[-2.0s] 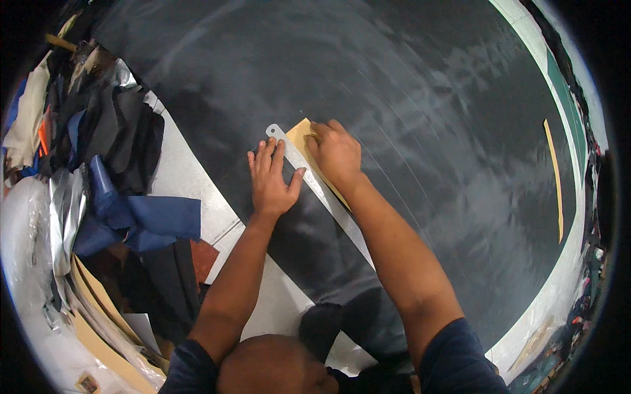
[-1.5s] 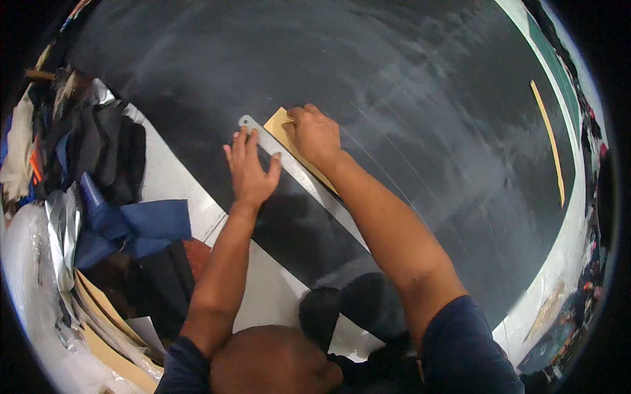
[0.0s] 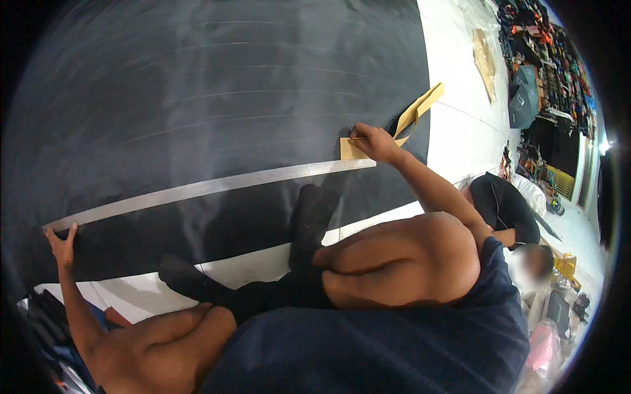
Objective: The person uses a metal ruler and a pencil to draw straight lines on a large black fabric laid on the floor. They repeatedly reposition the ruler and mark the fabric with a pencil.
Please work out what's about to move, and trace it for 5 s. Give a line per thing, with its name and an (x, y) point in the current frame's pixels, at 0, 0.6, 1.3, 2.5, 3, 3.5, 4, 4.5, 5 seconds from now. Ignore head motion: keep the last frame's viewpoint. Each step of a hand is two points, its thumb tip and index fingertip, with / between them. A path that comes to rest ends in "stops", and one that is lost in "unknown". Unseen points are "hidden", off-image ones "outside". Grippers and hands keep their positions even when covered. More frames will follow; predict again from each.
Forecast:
long metal ruler: (212, 186) (212, 188) (209, 187) (146, 195) (114, 204) (117, 204) (132, 200) (148, 190) (193, 190)
wide yellow cardboard template strip: (402, 133) (405, 132) (403, 131) (387, 96) stops
thin yellow pencil: (360, 138) (360, 138) (360, 136) hidden hidden hidden hidden (131, 189) (334, 166)
left hand: (71, 225)/(49, 227) (73, 225)/(50, 229) (72, 226)/(49, 229) (90, 218)/(57, 223) (93, 216)/(59, 220) (92, 215)/(59, 220) (90, 216)/(57, 221) (91, 214)/(58, 218) (79, 226)/(52, 229)
right hand: (352, 141)/(355, 135) (352, 140)/(355, 135) (353, 139)/(356, 135) (128, 89)/(147, 91) (44, 213)/(45, 207) (61, 214)/(58, 208) (91, 207)/(85, 205) (135, 196)/(134, 190) (335, 157)/(336, 157)

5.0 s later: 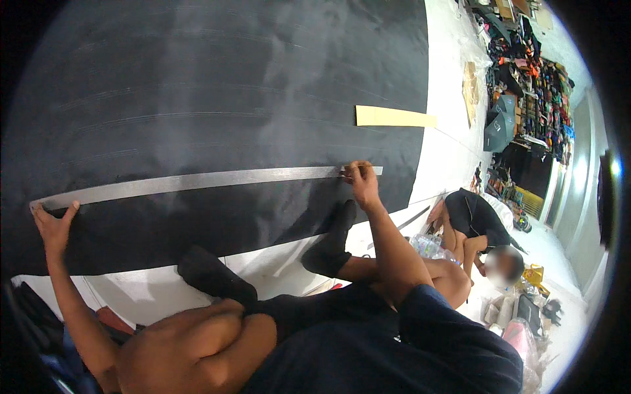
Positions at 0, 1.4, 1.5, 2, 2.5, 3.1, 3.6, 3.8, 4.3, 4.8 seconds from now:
long metal ruler: (202, 180) (206, 175) (208, 175) (205, 172) (237, 172) (302, 175) (346, 174) (334, 175) (325, 173) (329, 172)
thin yellow pencil: (348, 171) (130, 195) (183, 187) (415, 169) (344, 184) (395, 181) (402, 177) (406, 178) stops
left hand: (69, 207)/(37, 207) (70, 202)/(36, 201) (72, 202)/(37, 199) (71, 201)/(37, 199) (74, 202)/(53, 199) (134, 223)/(125, 180) (260, 187)/(246, 166) (244, 187)/(212, 178) (237, 184)/(196, 179) (229, 186)/(191, 179)
right hand: (351, 163)/(350, 163) (145, 196)/(134, 190) (155, 194)/(144, 189) (408, 177)/(402, 167) (336, 188)/(343, 184) (385, 174)/(394, 176) (392, 170)/(405, 172) (400, 170)/(409, 173) stops

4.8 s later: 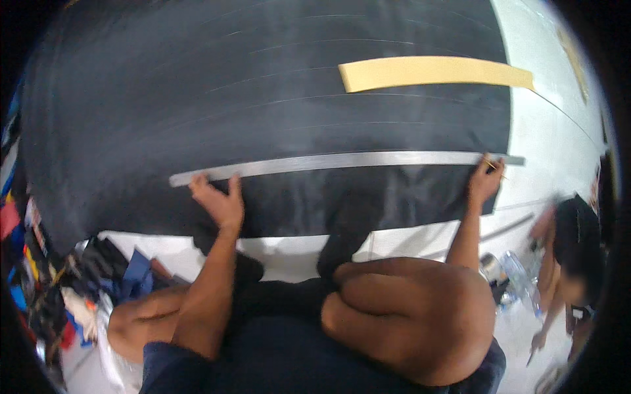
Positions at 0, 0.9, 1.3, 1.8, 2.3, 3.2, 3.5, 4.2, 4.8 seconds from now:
long metal ruler: (350, 160) (373, 157) (377, 157) (379, 157) (345, 160) (361, 157) (375, 157) (378, 155) (387, 155)
thin yellow pencil: (494, 167) (489, 168) (488, 169) (488, 168) (491, 168) (488, 164) (493, 164) (428, 154) (503, 154)
left hand: (235, 181)/(201, 178) (226, 182)/(194, 178) (226, 181)/(194, 178) (227, 182)/(196, 178) (236, 183)/(199, 179) (391, 212)/(393, 170) (394, 205)/(393, 158) (388, 201)/(393, 157) (387, 200)/(391, 155)
right hand: (483, 151)/(492, 158) (476, 154)/(484, 158) (477, 154)/(482, 161) (477, 154)/(483, 162) (481, 153)/(496, 155) (478, 152)/(485, 160) (490, 155)/(493, 157) (419, 153)/(419, 148) (495, 149)/(494, 150)

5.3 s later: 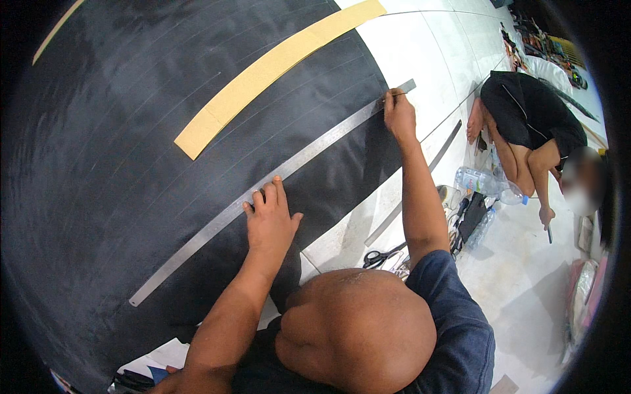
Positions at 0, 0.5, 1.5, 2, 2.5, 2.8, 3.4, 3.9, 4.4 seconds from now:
long metal ruler: (271, 177) (268, 177) (262, 221) (238, 236) (198, 268) (176, 281) (150, 301) (142, 315) (139, 319)
wide yellow cardboard template strip: (271, 65) (271, 65) (271, 65) (282, 59) (294, 51) (282, 54) (128, 261) (122, 300) (124, 306)
thin yellow pencil: (396, 95) (277, 172) (213, 110) (193, 121) (213, 111) (208, 121) (98, 286) (96, 314) (101, 319)
left hand: (297, 217)/(273, 178) (291, 219)/(272, 180) (163, 331)/(146, 311) (166, 317)/(145, 325) (157, 309)/(139, 322) (136, 323)/(129, 332) (122, 327)/(118, 334) (123, 331)/(119, 334) (124, 333)/(119, 336)
right hand: (385, 93)/(387, 94) (283, 174)/(279, 163) (224, 118)/(216, 108) (208, 132)/(187, 119) (240, 133)/(210, 107) (238, 142)/(203, 115) (106, 295)/(97, 282) (103, 321)/(98, 312) (106, 324)/(101, 318)

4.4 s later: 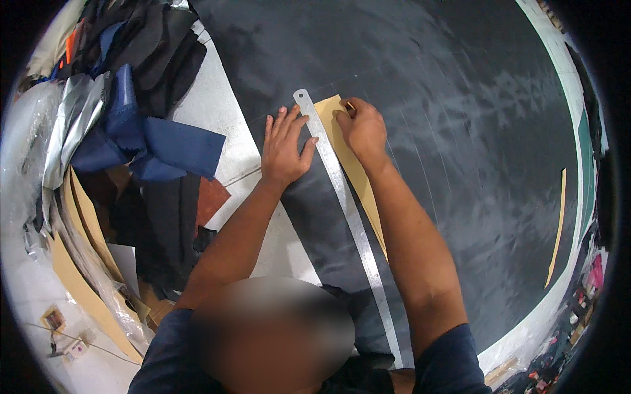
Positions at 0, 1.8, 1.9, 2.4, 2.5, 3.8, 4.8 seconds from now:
long metal ruler: (355, 225) (353, 255) (345, 253) (333, 252) stops
wide yellow cardboard template strip: (359, 179) (431, 361) (432, 368) (426, 374) (425, 375) stops
thin yellow pencil: (349, 106) hidden (439, 350) (413, 360) stops
left hand: (313, 139)/(306, 118) (307, 131)/(297, 104) (299, 128)/(287, 91) (289, 124)/(281, 79) (286, 121)/(278, 76) stops
right hand: (340, 113)/(347, 103) (436, 346)/(440, 341) (435, 351)/(440, 345) (412, 357)/(417, 354) stops

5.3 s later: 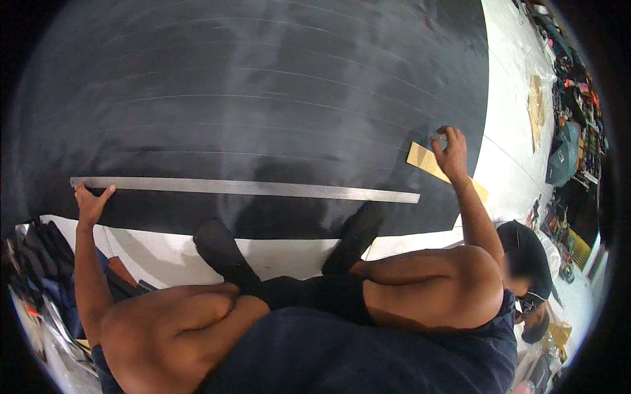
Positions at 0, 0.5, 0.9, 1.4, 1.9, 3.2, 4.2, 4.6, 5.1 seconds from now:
long metal ruler: (246, 188) (201, 174) (173, 177) (170, 177) (167, 177) (216, 177) (255, 187) (252, 187) (248, 191)
thin yellow pencil: (439, 137) (247, 57) (89, 155) (79, 166) (142, 169) (209, 176) (435, 201) (344, 196) hidden
left hand: (108, 188)/(85, 180) (130, 180)/(91, 176) (134, 181)/(94, 176) unknown
right hand: (433, 138)/(437, 130) (256, 53)/(260, 52) (87, 153)/(90, 148) (78, 167)/(79, 162) (145, 169)/(140, 166) (225, 188)/(209, 179) (432, 195)/(430, 194) (343, 199)/(346, 191) (274, 169)/(269, 158)

